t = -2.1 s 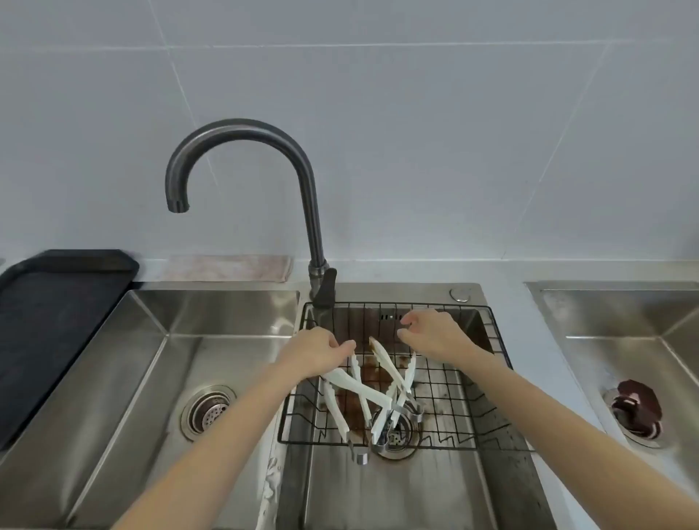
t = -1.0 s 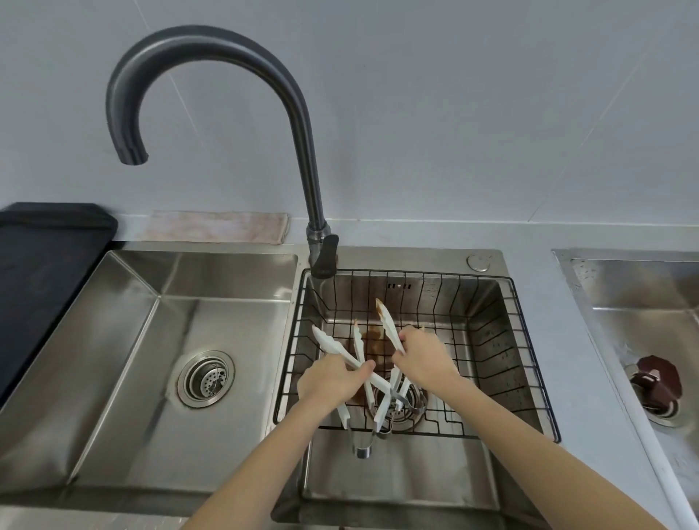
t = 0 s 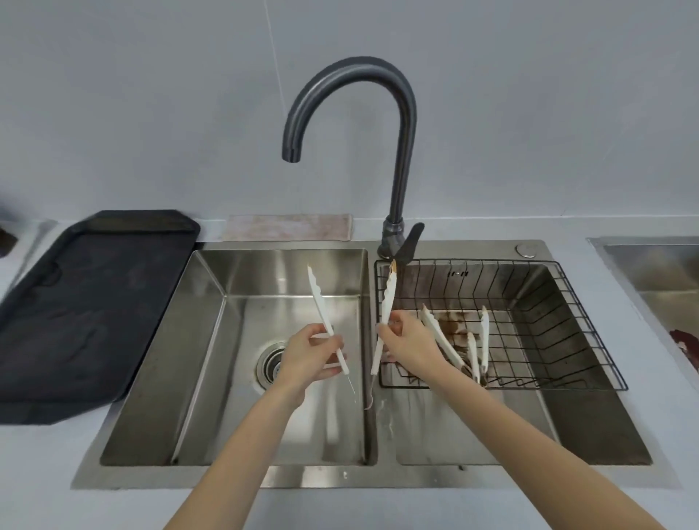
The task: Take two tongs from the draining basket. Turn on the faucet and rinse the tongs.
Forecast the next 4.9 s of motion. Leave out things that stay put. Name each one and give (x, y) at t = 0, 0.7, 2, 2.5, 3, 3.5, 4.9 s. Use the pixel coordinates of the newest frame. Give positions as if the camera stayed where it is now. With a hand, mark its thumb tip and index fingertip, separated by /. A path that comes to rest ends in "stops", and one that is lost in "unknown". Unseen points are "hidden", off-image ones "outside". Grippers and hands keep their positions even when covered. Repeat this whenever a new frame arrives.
white tongs with metal hinge: (355, 328) (298, 309) (292, 306) (278, 313) (257, 310) (253, 315) (293, 308)
left hand: (337, 334)/(335, 328) (282, 312)/(283, 308) (276, 313)/(277, 305) (262, 318)/(263, 309) (244, 309)/(238, 300) (236, 313)/(237, 310) (289, 323)/(302, 323)
right hand: (374, 321)/(378, 317) (367, 272)/(376, 269) (415, 242)/(417, 241) (340, 287)/(345, 284) (306, 279)/(284, 281) (290, 280)/(281, 285) (299, 272)/(296, 277)

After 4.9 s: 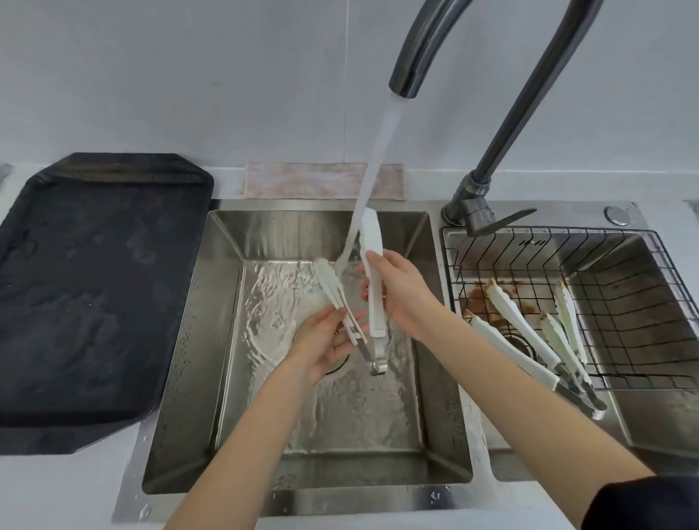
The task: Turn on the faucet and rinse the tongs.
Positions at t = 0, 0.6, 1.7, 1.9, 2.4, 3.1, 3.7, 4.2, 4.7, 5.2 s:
white tongs with metal hinge: (358, 297) (374, 293) (378, 298) (379, 302) (354, 302) (335, 288) (357, 328) (358, 358) stops
left hand: (346, 310)/(358, 306) (365, 301)/(368, 297) (367, 232)/(374, 245) (366, 233)/(367, 231) (308, 215)/(319, 233) (316, 275)/(311, 266) (338, 320)/(327, 300) (338, 351)/(333, 332) (340, 348)/(332, 332) (370, 325)/(362, 283)
right hand: (365, 252)/(359, 255) (385, 257)/(378, 261) (393, 291)/(374, 309) (396, 294)/(374, 303) (377, 274)/(361, 280) (345, 244)/(346, 243) (384, 300)/(380, 305) (378, 334)/(375, 334) (370, 338)/(385, 323) (397, 324)/(403, 286)

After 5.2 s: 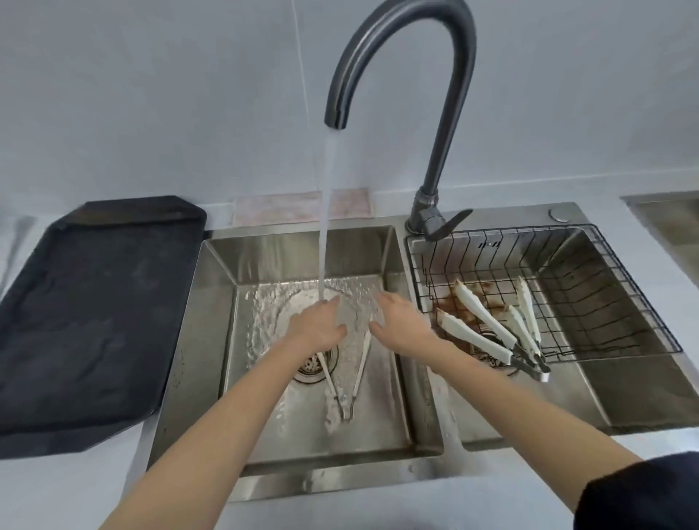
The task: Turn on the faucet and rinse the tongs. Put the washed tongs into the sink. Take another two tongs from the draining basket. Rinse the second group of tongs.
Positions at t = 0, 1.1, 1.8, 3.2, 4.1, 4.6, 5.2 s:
white tongs with metal hinge: (502, 339) (505, 342) (505, 323) (298, 304) (289, 313) (295, 308) (336, 296)
left hand: (344, 323)/(337, 290) (500, 333)/(464, 318) (498, 327)/(479, 315) (281, 283)/(278, 297) (263, 294)/(270, 309) (270, 293)/(282, 306) (320, 292)/(329, 295)
right hand: (368, 320)/(373, 288) (516, 334)/(527, 332) (513, 326)/(517, 293) (334, 267)/(317, 267) (314, 251)/(306, 251) (317, 245)/(307, 254) (332, 245)/(330, 243)

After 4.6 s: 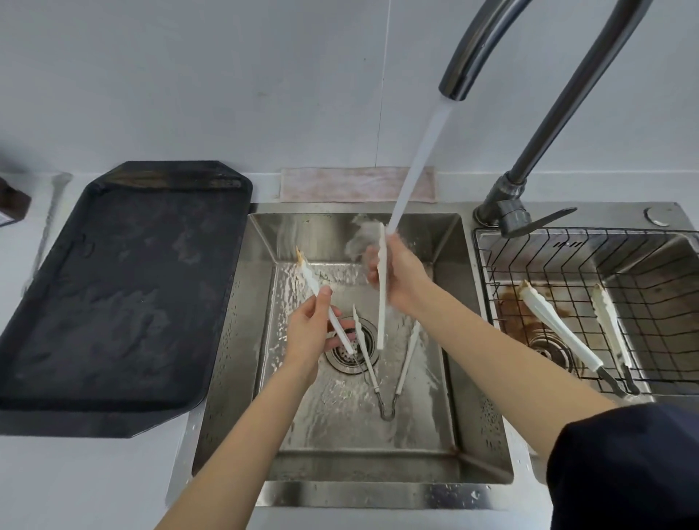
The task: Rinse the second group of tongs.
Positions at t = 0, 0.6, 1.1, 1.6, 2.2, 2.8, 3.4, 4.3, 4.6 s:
white tongs with metal hinge: (355, 304) (401, 295) (419, 290) (416, 294) (407, 297) (417, 305) (404, 284) (419, 280) (418, 308)
left hand: (327, 284)/(340, 300) (381, 286)/(388, 289) (401, 293)/(408, 294) (384, 272)/(390, 281) (397, 233)/(402, 250) (397, 227)/(400, 223) (362, 225)/(369, 217) (384, 252)/(394, 257) (400, 286)/(399, 264)
right hand: (381, 232)/(370, 243) (404, 237)/(399, 234) (413, 235)/(415, 222) (443, 257)/(431, 259) (410, 290)/(397, 301) (429, 285)/(410, 304) (425, 247)/(409, 256) (446, 240)/(439, 242) (450, 275)/(438, 277)

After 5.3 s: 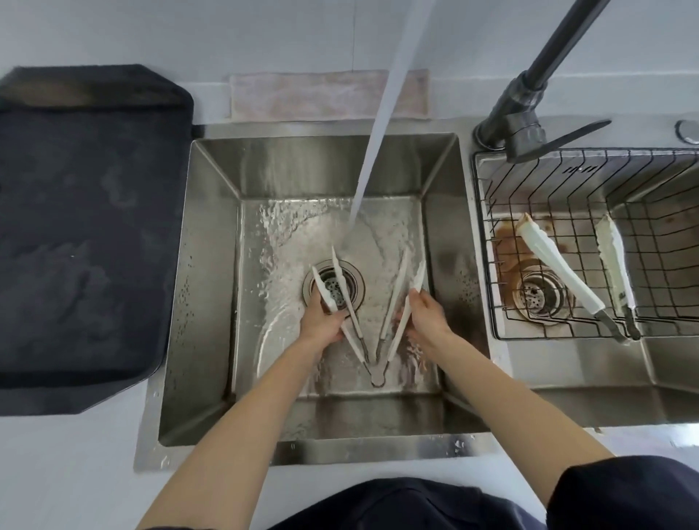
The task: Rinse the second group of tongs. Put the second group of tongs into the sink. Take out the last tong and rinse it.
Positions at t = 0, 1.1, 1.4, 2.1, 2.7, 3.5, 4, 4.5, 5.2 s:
white tongs with metal hinge: (592, 274) (592, 274) (592, 274) (592, 274) (596, 277) (588, 260) (545, 267) (386, 268) (327, 251)
left hand: (347, 312)/(330, 283) (344, 306)/(336, 288) (356, 286)/(346, 261) (522, 257)/(514, 200) (595, 272)/(560, 235) (583, 259)/(551, 212) (536, 233)/(501, 229) (367, 243)/(355, 251) (304, 222)/(293, 229)
right hand: (409, 290)/(405, 289) (400, 295)/(407, 287) (397, 283)/(407, 254) (569, 254)/(577, 203) (619, 268)/(621, 228) (621, 245)/(625, 221) (595, 217)/(564, 213) (424, 218)/(415, 224) (363, 201)/(354, 211)

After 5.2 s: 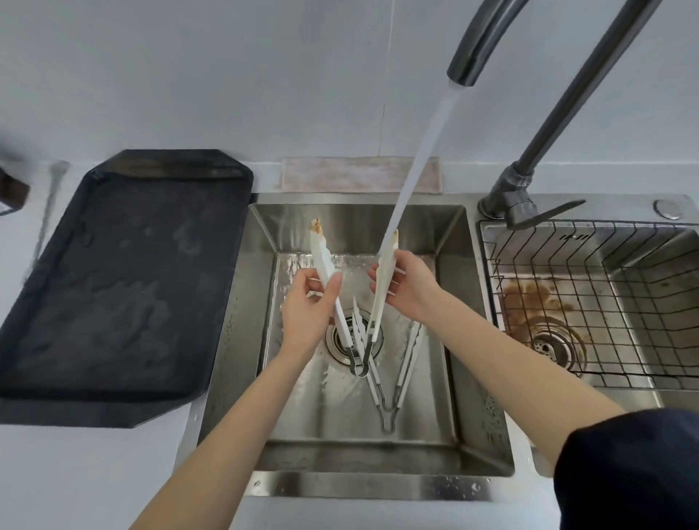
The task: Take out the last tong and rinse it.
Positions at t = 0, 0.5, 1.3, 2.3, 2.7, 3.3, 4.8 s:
white tongs with metal hinge: (355, 296) (345, 305) (359, 312) (415, 287) (410, 286) (405, 291) (367, 268)
left hand: (338, 270)/(329, 276) (322, 269)/(314, 285) (327, 298)/(342, 306) (399, 298)/(406, 291) (386, 282)/(393, 282) (397, 246)/(401, 259) (318, 227)/(322, 223)
right hand: (385, 256)/(378, 264) (378, 270)/(371, 277) (380, 227)/(375, 249) (418, 260)/(408, 256) (431, 264)/(420, 268) (411, 302)/(398, 307) (381, 228)/(377, 237)

